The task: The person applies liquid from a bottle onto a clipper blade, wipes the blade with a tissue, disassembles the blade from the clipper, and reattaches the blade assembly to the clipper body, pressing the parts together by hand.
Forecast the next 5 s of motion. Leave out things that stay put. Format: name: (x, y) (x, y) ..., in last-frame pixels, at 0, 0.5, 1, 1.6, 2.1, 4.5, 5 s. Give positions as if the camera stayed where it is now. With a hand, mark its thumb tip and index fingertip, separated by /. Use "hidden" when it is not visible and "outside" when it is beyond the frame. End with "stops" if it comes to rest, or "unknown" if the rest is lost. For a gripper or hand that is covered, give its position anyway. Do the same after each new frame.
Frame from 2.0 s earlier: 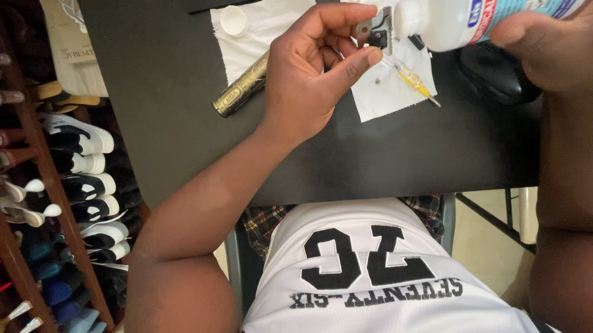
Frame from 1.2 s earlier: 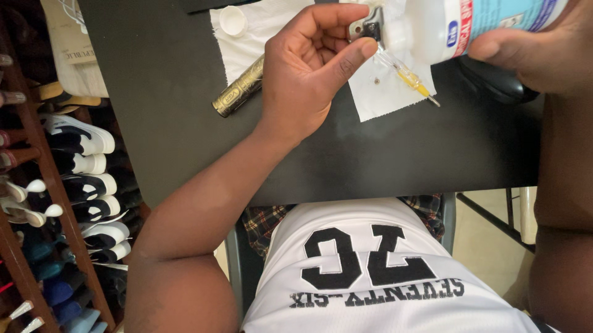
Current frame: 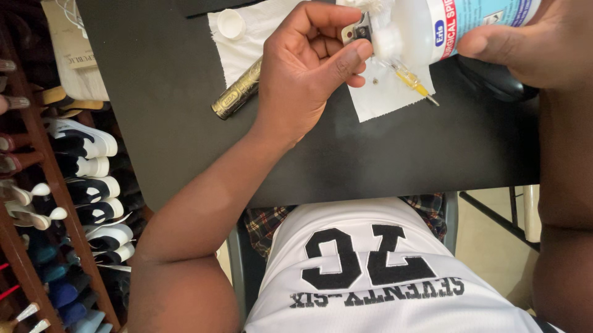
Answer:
surgical spirit bottle: (459, 28) (462, 21) (461, 15) (452, 20) (456, 23) hidden hidden
metal clipper blade assembly: (359, 31) (360, 31) (358, 36) (354, 36) (359, 39) (348, 39) (351, 42)
left hand: (363, 49)/(356, 20) (359, 49)/(354, 18) (354, 50)/(351, 24) (346, 37)/(344, 20) (353, 51)/(353, 24) (341, 48)/(341, 21) (340, 49)/(346, 24)
right hand: (455, 42)/(441, 14) (465, 36)/(454, 13) (477, 29)/(460, 8) (466, 36)/(445, 14) (467, 39)/(443, 24) unknown

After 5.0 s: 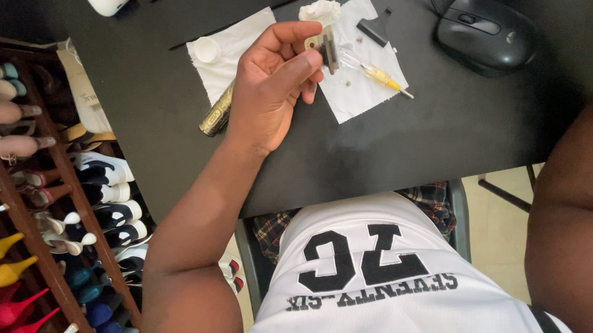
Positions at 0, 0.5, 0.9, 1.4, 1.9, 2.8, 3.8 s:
metal clipper blade assembly: (324, 48) (323, 48) (327, 42) (342, 45) (351, 53) (352, 39) (354, 37)
left hand: (314, 57)/(317, 32) (313, 57)/(314, 32) (319, 55)/(315, 28) (336, 62)/(332, 36) (334, 60)/(337, 49) (337, 62)/(338, 42) (337, 64)/(333, 50)

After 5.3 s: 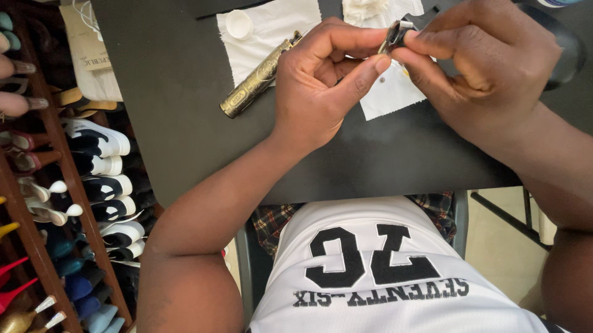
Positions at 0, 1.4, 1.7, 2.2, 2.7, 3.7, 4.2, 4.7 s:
left hand: (379, 65)/(378, 44) (383, 73)/(380, 57) (381, 70)/(379, 56) (381, 68)/(379, 53) (381, 67)/(382, 53) (377, 64)/(376, 47) (379, 64)/(378, 48) (379, 66)/(377, 52)
right hand: (416, 59)/(428, 46) (414, 64)/(428, 49) (409, 57)/(428, 47) (407, 52)/(426, 46) (411, 62)/(423, 48) (404, 54)/(422, 43) (408, 56)/(424, 44) (407, 58)/(424, 46)

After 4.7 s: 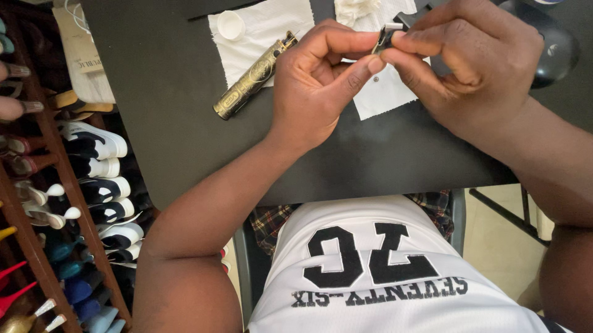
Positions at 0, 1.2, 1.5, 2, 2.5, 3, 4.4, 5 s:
metal clipper blade assembly: (386, 37) (380, 39) (378, 40) (390, 52) (391, 52) (388, 48) (393, 64) (392, 56)
left hand: (373, 64)/(371, 50) (365, 68)/(363, 47) (360, 61)/(361, 44) (365, 73)/(365, 55) (370, 73)/(366, 56) (368, 69)/(374, 46) (373, 79)/(377, 70) (378, 64)/(377, 50)
right hand: (401, 56)/(417, 44) (399, 62)/(407, 40) (406, 70)/(413, 37) (393, 84)/(419, 45) (397, 75)/(421, 50) (390, 75)/(415, 43) (390, 88)/(409, 56) (404, 66)/(422, 30)

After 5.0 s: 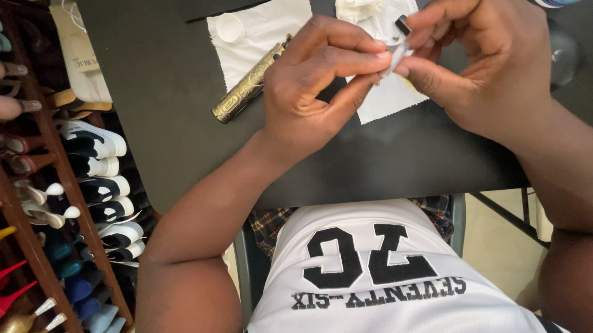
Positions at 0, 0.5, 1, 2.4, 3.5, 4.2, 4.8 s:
metal clipper blade assembly: (394, 59) (283, 5) (339, 41) (353, 64) (346, 64) (366, 79) (360, 68)
crumpled white tissue: (359, 8) (359, 8) hidden (371, 13) outside (392, 10) outside
left hand: (379, 67)/(378, 55) (273, 14)/(267, 7) (328, 57)/(330, 37) (339, 79)/(342, 62) (335, 78)/(333, 67) (350, 90)/(352, 83) (347, 80)/(346, 70)
right hand: (405, 69)/(424, 33) (395, 39)/(412, 5) unknown

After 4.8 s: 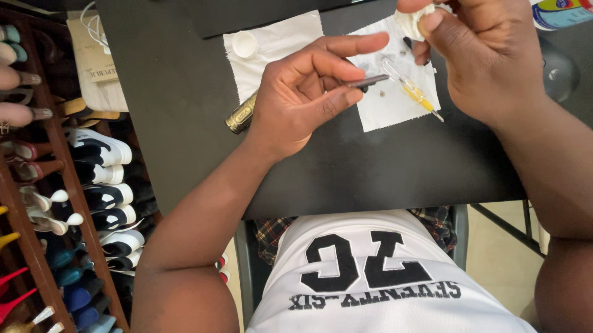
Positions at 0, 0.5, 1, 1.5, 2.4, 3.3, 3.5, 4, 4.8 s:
metal clipper blade assembly: (366, 83) (362, 67) (365, 73) (356, 57) (364, 64) (366, 61) (364, 63) (352, 57) (355, 62)
crumpled white tissue: (416, 22) (399, 45) (392, 64) (391, 46) (382, 71) (393, 56) (393, 55) (384, 52) (386, 60)
left hand: (353, 94)/(353, 85) (348, 83)/(346, 69) (354, 87)/(355, 79) (337, 69)/(339, 69) (349, 78)/(353, 73) (352, 80)/(357, 68) (359, 85)/(360, 66) (345, 74)/(347, 70) (350, 79)/(347, 79)
right hand: (429, 17)/(412, 12) (401, 68)/(396, 31) (374, 79)/(391, 62) (396, 52)/(380, 34) (380, 72)/(386, 67) (379, 73)/(381, 57) (376, 72)/(379, 54) (378, 72)/(373, 53) (369, 78)/(383, 62)

